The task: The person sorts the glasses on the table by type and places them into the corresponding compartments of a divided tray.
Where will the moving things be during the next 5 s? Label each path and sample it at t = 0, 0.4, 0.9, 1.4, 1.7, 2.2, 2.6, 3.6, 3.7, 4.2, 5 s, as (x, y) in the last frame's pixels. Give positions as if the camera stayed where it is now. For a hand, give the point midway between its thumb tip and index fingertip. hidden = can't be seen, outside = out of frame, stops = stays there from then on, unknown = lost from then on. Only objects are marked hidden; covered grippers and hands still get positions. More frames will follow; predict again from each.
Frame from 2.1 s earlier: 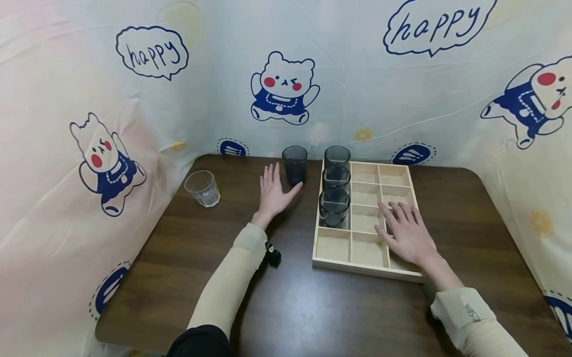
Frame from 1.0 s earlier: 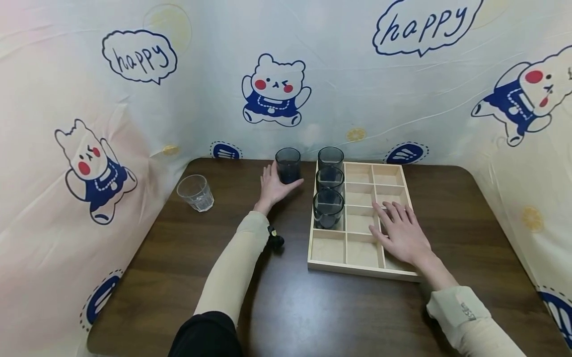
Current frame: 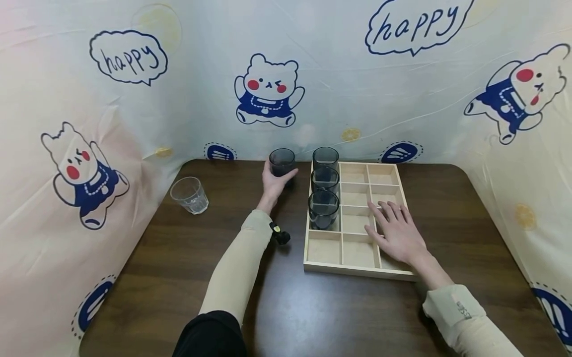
dark gray glass tumbler: (282, 164) (279, 166) (278, 170) (282, 175) (280, 177) (282, 186) (282, 193) (307, 223) (309, 226) (322, 234) (326, 238)
left hand: (276, 160) (276, 162) (274, 165) (278, 171) (277, 174) (278, 182) (280, 189) (306, 223) (309, 226) (321, 235) (325, 239)

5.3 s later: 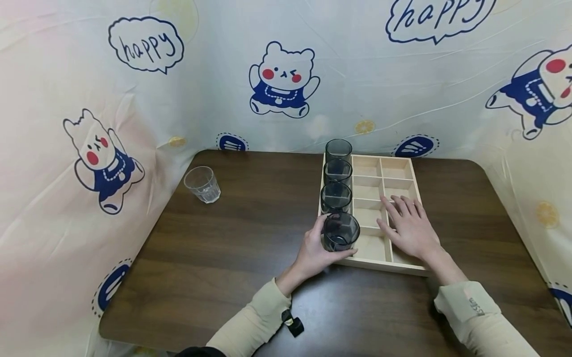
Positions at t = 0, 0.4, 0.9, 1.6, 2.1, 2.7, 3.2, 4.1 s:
left hand: (338, 235) (339, 235) (338, 234) (306, 225) (266, 210) (222, 194) (200, 181) (190, 177)

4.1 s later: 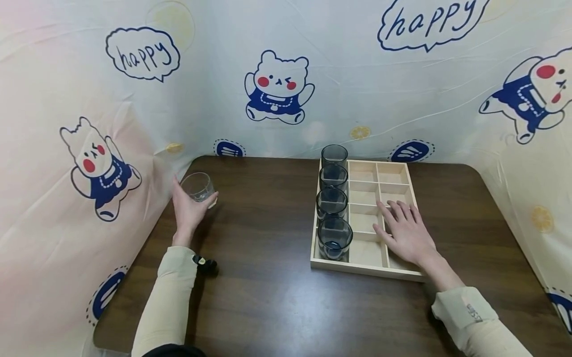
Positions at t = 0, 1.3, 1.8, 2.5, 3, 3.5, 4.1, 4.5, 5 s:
clear faceted glass tumbler: (199, 189) (214, 185) (239, 177) (278, 166) (314, 148) (333, 146) (356, 142) (362, 144) (370, 147)
left hand: (187, 183) (205, 178) (230, 169) (271, 152) (307, 140) (329, 138) (351, 138) (356, 138) (362, 143)

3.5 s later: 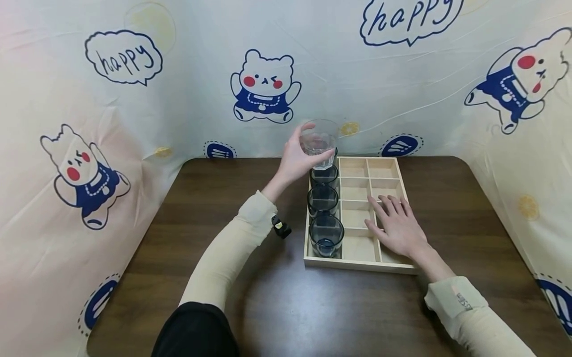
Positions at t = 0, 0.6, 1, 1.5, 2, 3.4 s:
clear faceted glass tumbler: (319, 144) (343, 140) (349, 141) (357, 143) (356, 159) (357, 163)
left hand: (316, 136) (338, 135) (343, 135) (350, 140) (349, 151) unknown

